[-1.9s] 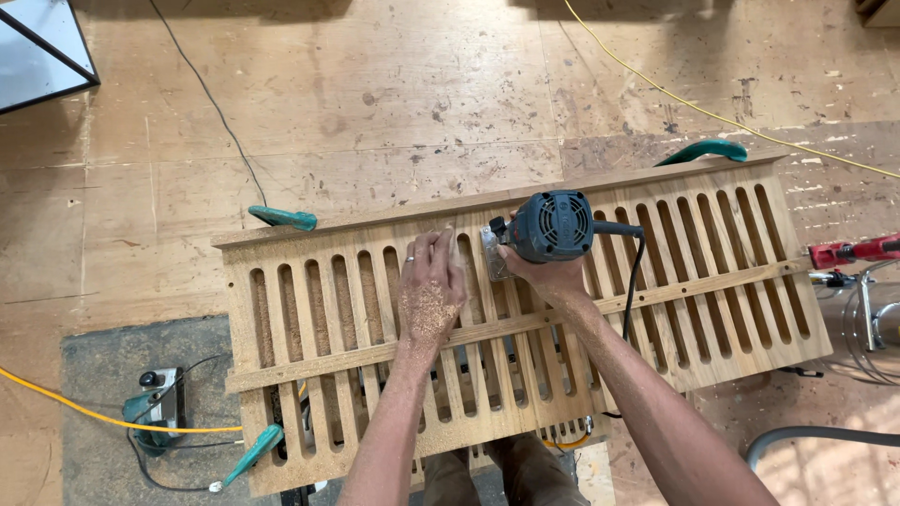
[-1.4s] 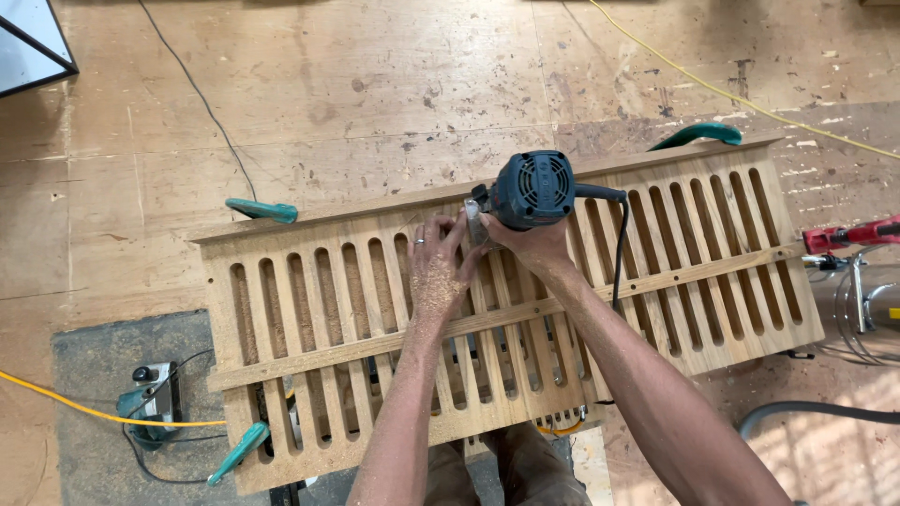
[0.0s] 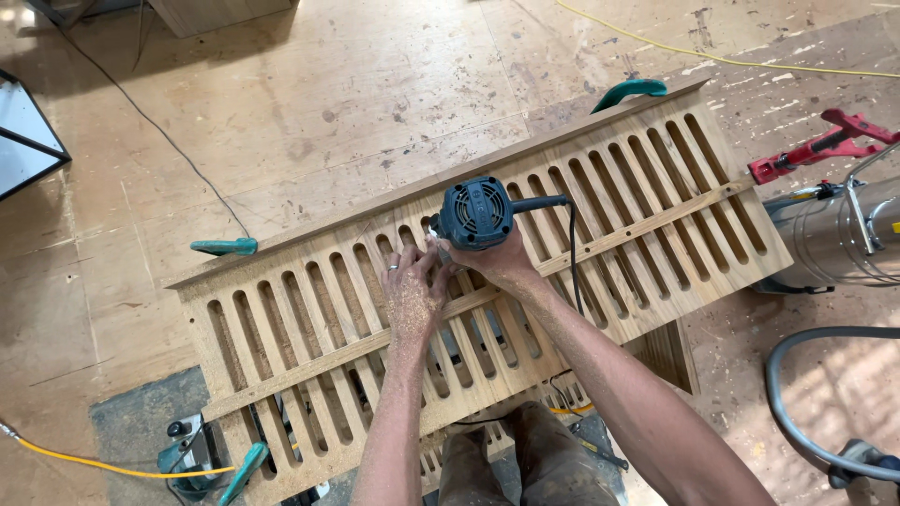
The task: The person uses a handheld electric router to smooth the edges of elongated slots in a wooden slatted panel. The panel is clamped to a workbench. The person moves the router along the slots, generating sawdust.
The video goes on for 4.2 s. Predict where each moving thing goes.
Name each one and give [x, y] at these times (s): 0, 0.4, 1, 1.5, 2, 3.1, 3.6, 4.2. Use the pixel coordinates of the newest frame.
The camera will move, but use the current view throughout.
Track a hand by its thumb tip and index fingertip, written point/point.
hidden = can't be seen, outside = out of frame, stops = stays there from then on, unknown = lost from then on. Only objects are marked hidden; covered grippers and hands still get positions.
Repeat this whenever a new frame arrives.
blue handheld electric router: [472, 218] [477, 230] [481, 240] [478, 239] [464, 219] [451, 184] [465, 206] [476, 220]
left hand: [456, 265]/[441, 250] [460, 279]/[441, 257] [460, 285]/[448, 271] [458, 284]/[447, 271] [462, 286]/[439, 253] [459, 280]/[442, 244] [447, 275]/[451, 269] [457, 281]/[433, 238]
right hand: [440, 248]/[457, 216] [444, 256]/[463, 226] [453, 265]/[468, 237] [444, 270]/[469, 242] [433, 247]/[452, 214] [430, 209]/[434, 187] [441, 233]/[446, 204] [447, 250]/[456, 223]

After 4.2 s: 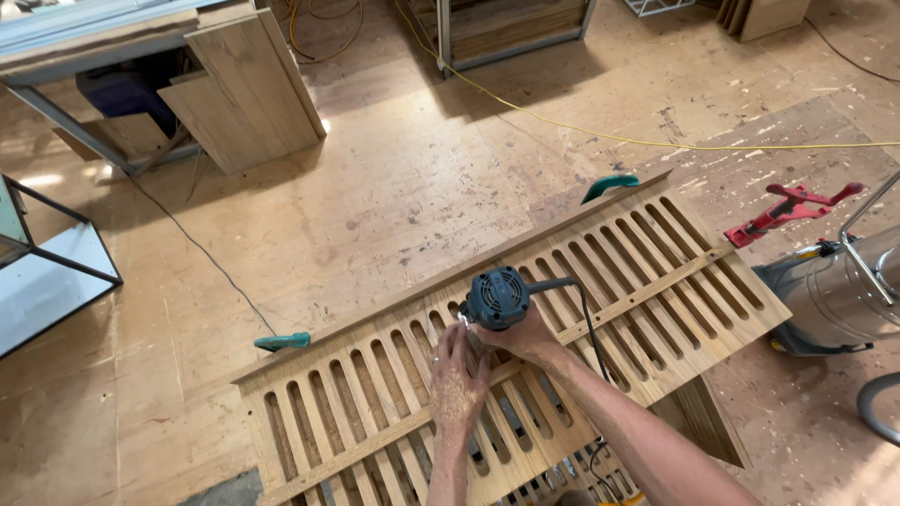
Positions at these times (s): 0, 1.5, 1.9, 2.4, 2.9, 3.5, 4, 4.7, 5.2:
blue handheld electric router: [495, 301] [487, 243] [493, 246] [498, 264] [516, 287] [526, 288] [528, 287] [518, 277] [508, 265]
left hand: [484, 357]/[459, 319] [502, 318]/[482, 306] [513, 321]/[488, 302] [514, 336]/[487, 311] [508, 349]/[489, 319] [508, 348]/[489, 319] [506, 344]/[486, 316] [498, 332]/[474, 305] [493, 321]/[469, 296]
right hand: [473, 329]/[478, 305] [462, 265]/[485, 248] [476, 269]/[488, 246] [481, 291]/[496, 264] [487, 313]/[513, 271] [490, 310]/[520, 264] [487, 311]/[510, 265] [488, 303]/[502, 264] [460, 286]/[486, 253]

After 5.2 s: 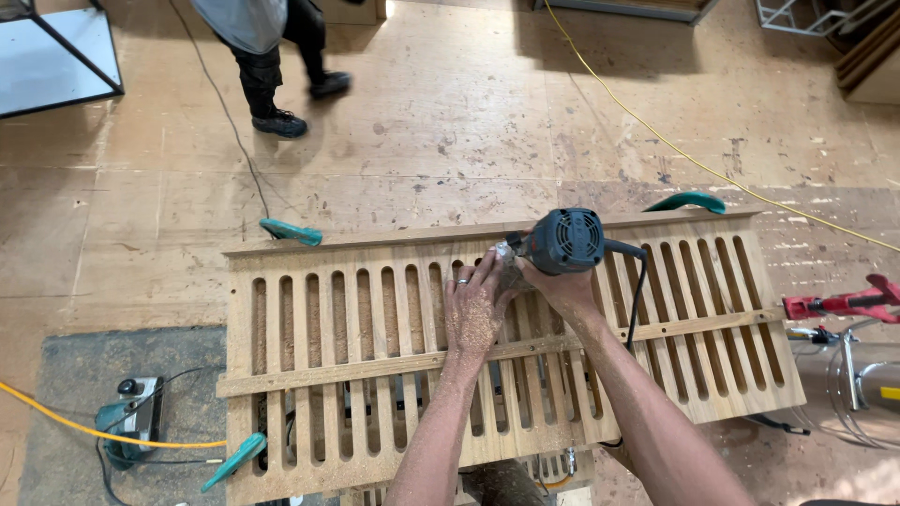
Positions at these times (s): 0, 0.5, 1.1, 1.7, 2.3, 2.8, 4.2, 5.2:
blue handheld electric router: [557, 245] [549, 237] [551, 236] [551, 250] [558, 281] [553, 266] [554, 276] [558, 290]
left hand: [516, 296]/[500, 260] [514, 287]/[500, 252] [516, 289]/[507, 254] [489, 309]/[505, 267] [490, 339]/[507, 293] [524, 356]/[540, 332] [530, 371]/[512, 298] [526, 363]/[514, 319]
right hand: [499, 248]/[537, 222] [511, 251]/[527, 227] [520, 259]/[541, 230] [517, 273]/[542, 240] [523, 301]/[545, 267] [518, 289]/[540, 260] [518, 295]/[540, 264] [523, 310]/[546, 276]

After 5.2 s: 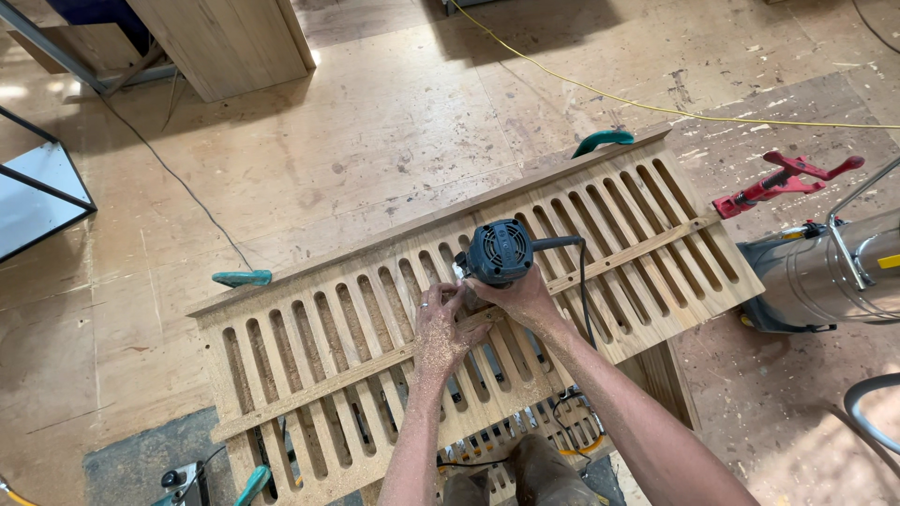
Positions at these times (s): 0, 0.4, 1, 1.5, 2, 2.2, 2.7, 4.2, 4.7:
blue handheld electric router: [496, 256] [498, 260] [497, 263] [496, 264] [499, 264] [496, 260] [484, 236] [483, 234] [488, 239]
left hand: [489, 331]/[468, 295] [489, 329]/[470, 298] [488, 332]/[458, 284] [488, 334]/[456, 286] [490, 332]/[454, 279] [489, 331]/[453, 279] [489, 334]/[451, 281] [429, 268]/[443, 223] [450, 247]/[461, 226]
right hand: [468, 283]/[483, 248] [470, 290]/[484, 255] [471, 287]/[488, 252] [465, 290]/[479, 257] [468, 287]/[483, 258] [464, 277]/[482, 254] [447, 257]/[473, 227] [440, 246]/[481, 217] [449, 258]/[478, 229]

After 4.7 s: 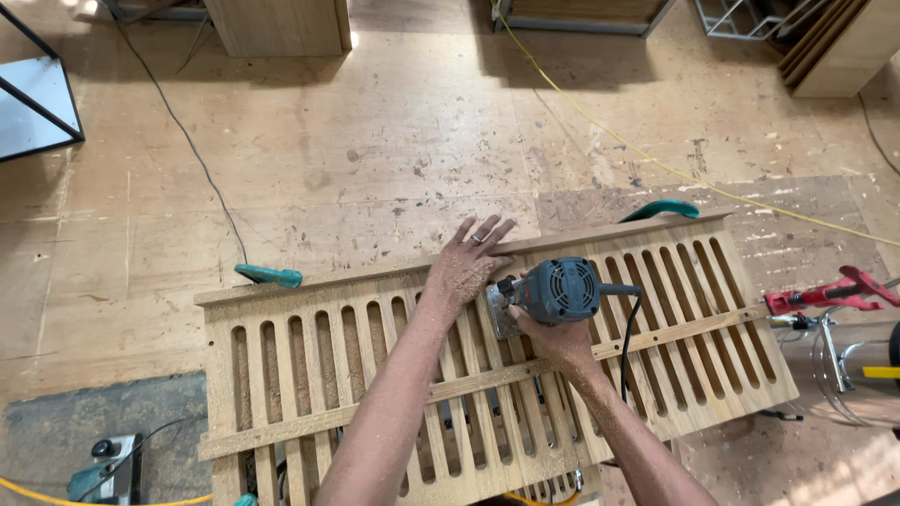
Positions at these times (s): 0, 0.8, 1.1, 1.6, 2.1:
blue handheld electric router: [550, 294] [543, 279] [539, 261] [533, 261] [531, 264]
left hand: [490, 283]/[507, 264] [506, 332]/[482, 283] [507, 316]/[486, 278] stops
right hand: [506, 307]/[536, 277] [503, 286]/[536, 262] [498, 273]/[522, 250] [502, 288]/[521, 256] [508, 281]/[518, 265]

